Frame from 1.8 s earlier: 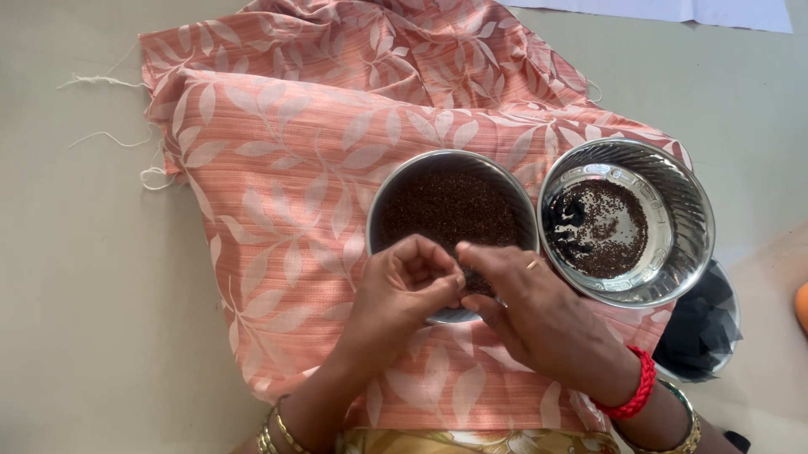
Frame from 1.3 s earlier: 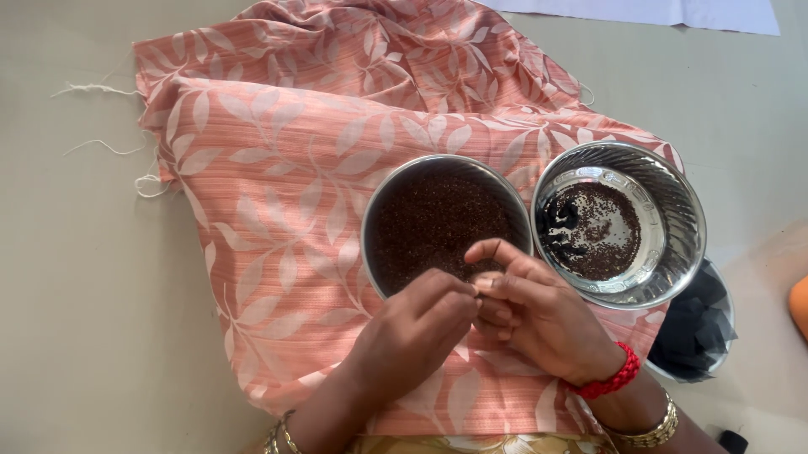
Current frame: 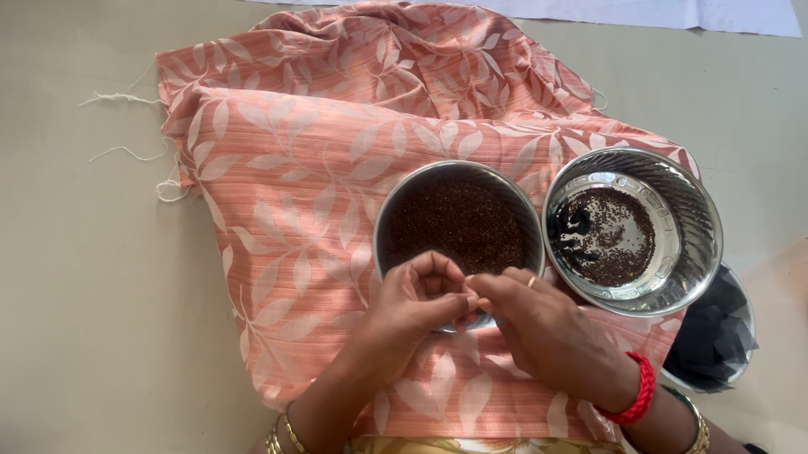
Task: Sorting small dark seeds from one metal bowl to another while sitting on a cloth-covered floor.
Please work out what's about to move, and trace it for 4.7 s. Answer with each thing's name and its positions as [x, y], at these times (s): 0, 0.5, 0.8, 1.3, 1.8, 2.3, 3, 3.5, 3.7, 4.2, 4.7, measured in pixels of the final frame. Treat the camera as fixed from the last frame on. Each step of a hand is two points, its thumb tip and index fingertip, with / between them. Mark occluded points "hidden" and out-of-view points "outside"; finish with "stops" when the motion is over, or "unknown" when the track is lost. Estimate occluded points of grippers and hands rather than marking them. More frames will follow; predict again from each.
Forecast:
steel bowl full of dark seeds: [460, 243] [460, 243] [460, 243] [460, 243] [460, 243] [460, 243] [462, 248] [461, 240] [459, 238] [456, 228] [458, 207]
small black fabric piece: [471, 295] [470, 297] [482, 302] [592, 234] hidden hidden hidden hidden hidden hidden hidden
bunch of black fabric squares: hidden hidden hidden hidden hidden hidden hidden [697, 318] [717, 312] [778, 293] [495, 321]
left hand: [471, 295]/[459, 282] [464, 288]/[448, 267] [475, 306]/[467, 284] [481, 276]/[478, 250] [466, 270]/[470, 260] [457, 266]/[463, 256] [413, 250]/[400, 225] [409, 240]/[400, 221] [405, 238]/[398, 221] [397, 232]/[391, 217] [398, 223]/[389, 209]
right hand: [476, 332]/[472, 275] [513, 276]/[518, 233] [485, 311]/[482, 281] [601, 243]/[595, 227] [658, 308]/[673, 294] [644, 300]/[649, 294] [669, 301]/[671, 302] [687, 317]/[688, 310] [661, 309]/[671, 300] [785, 298]/[789, 284] [521, 329]/[496, 302]

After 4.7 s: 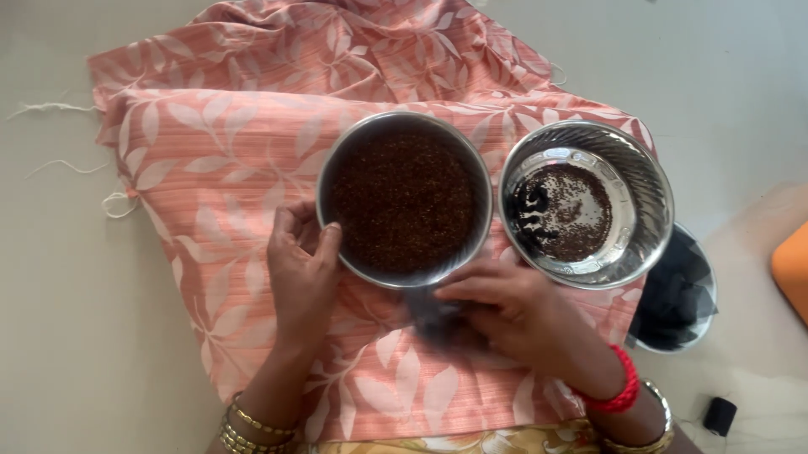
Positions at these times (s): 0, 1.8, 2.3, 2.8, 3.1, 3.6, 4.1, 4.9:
steel bowl full of dark seeds: [404, 199] [383, 228] stops
bunch of black fabric squares: [436, 317] [378, 298] stops
small black fabric piece: hidden hidden hidden hidden hidden hidden [439, 299] [380, 257]
left hand: [336, 222]/[327, 207] [34, 246]/[3, 170] [192, 279]/[181, 253] [146, 249]/[138, 223] outside [126, 291]/[124, 194] [430, 353]/[430, 331] [362, 249]/[370, 244]

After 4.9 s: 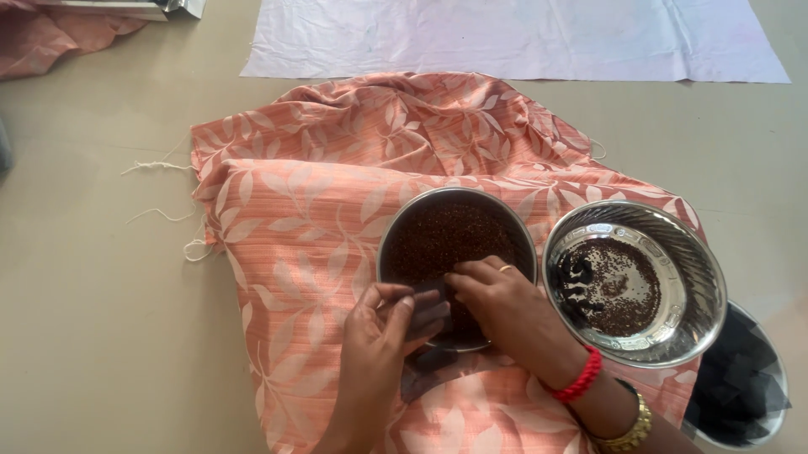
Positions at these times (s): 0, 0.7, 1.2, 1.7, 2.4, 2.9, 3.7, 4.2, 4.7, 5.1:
small black fabric piece: [428, 306] [427, 303] [441, 332] [446, 324] [445, 322] [454, 323] [450, 317] [446, 319] [455, 323] [452, 320]
left hand: [412, 298]/[418, 293] [419, 294]/[432, 281] [430, 316]/[446, 309] [440, 311]/[460, 302] [428, 306]/[446, 294] [436, 307]/[456, 297] [432, 302]/[449, 288] [426, 304]/[442, 291] [437, 310]/[456, 301] [457, 346]/[458, 313]
right hand: [465, 299]/[453, 277] [471, 303]/[463, 295] [484, 348]/[473, 336] [465, 327]/[449, 308] [480, 323]/[480, 316] [480, 314]/[478, 302] [485, 319]/[479, 299] [485, 320]/[481, 309] [480, 331]/[471, 320] [485, 330]/[484, 324]

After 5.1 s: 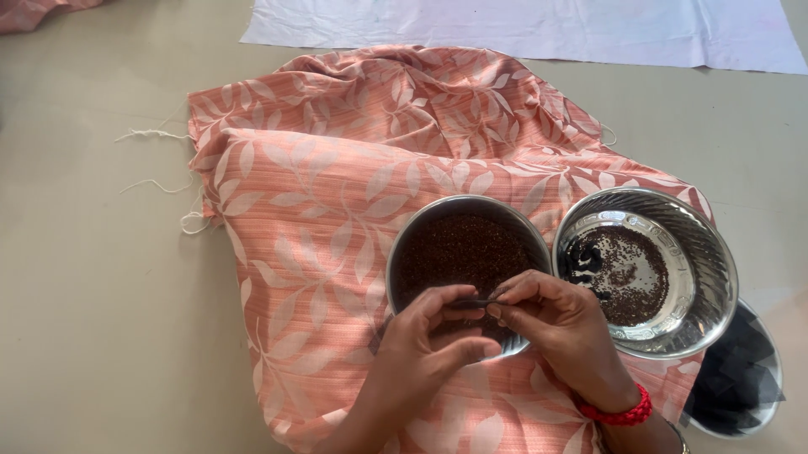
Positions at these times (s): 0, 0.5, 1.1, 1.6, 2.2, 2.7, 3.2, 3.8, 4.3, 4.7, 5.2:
small black fabric piece: [471, 303] [485, 314] [499, 309] [489, 316] [486, 325] [498, 340] [470, 339] [487, 329] [465, 338] [498, 331] [491, 337]
left hand: [478, 329]/[478, 296] [477, 322]/[479, 309] [486, 323]/[484, 302] [485, 320]/[492, 308] [479, 325]/[479, 321] [495, 351]/[493, 341] [477, 336]/[471, 326] [484, 340]/[475, 323] [478, 346]/[469, 323] [495, 350]/[487, 330] [491, 342]/[477, 318]
right hand: [503, 314]/[502, 308] [495, 325]/[489, 311] [510, 318]/[497, 299] [505, 329]/[495, 318] [506, 345]/[491, 323] [508, 339]/[507, 327] [490, 377]/[475, 327] [494, 337]/[491, 306] [491, 370]/[461, 326] [507, 338]/[500, 307] [501, 353]/[497, 312]

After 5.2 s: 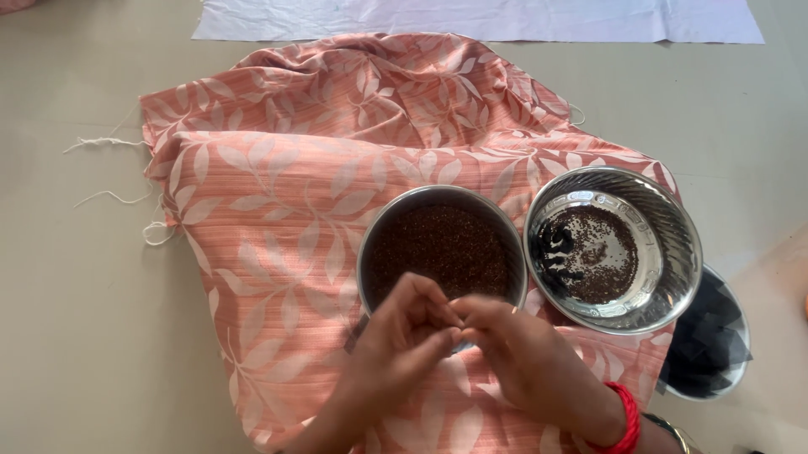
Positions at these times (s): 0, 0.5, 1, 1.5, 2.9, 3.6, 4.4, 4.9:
small black fabric piece: [460, 328] [571, 242] hidden hidden hidden hidden hidden hidden
small black fabric piece: hidden hidden hidden [406, 305] [447, 310] [444, 309] [447, 308] [450, 304]
left hand: [458, 334]/[444, 310] [394, 282]/[383, 259] [367, 334]/[356, 314] [396, 304]/[399, 286] [435, 297]/[453, 287] [431, 302]/[448, 294] [430, 310]/[442, 300] [451, 324]/[441, 307]
right hand: [471, 343]/[465, 302] [569, 259]/[564, 240] [442, 318]/[436, 298] [464, 300]/[455, 290] [491, 296]/[476, 283] [468, 316]/[457, 305] [471, 310]/[465, 302] [469, 309]/[464, 302]

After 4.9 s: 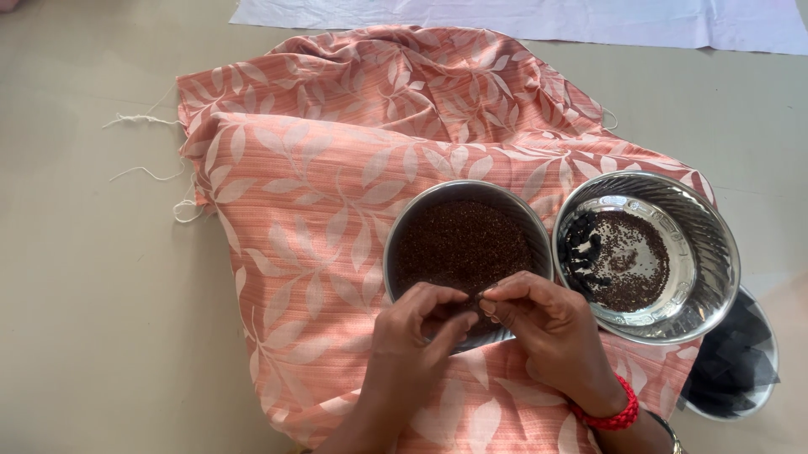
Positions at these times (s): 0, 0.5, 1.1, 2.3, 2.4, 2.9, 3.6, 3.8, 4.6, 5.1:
small black fabric piece: [476, 301] [471, 302] [485, 306] [482, 309] [485, 308] [480, 310] [490, 318] [484, 324] [478, 329] [494, 326]
left hand: [478, 322]/[467, 304] [465, 311]/[466, 300] [472, 321]/[464, 288] [474, 317]/[478, 310] [478, 322]/[483, 311] [471, 315]/[474, 306] [482, 330]/[476, 322] [475, 325]/[471, 321] [471, 326]/[470, 322] [492, 338]/[486, 329]
right hand: [495, 308]/[491, 301] [486, 314]/[477, 293] [501, 307]/[485, 300] [497, 315]/[485, 308] [501, 312]/[491, 306] [494, 323]/[486, 303] [500, 315]/[493, 295] [493, 336]/[488, 296] [488, 357]/[479, 306] [502, 323]/[492, 305]

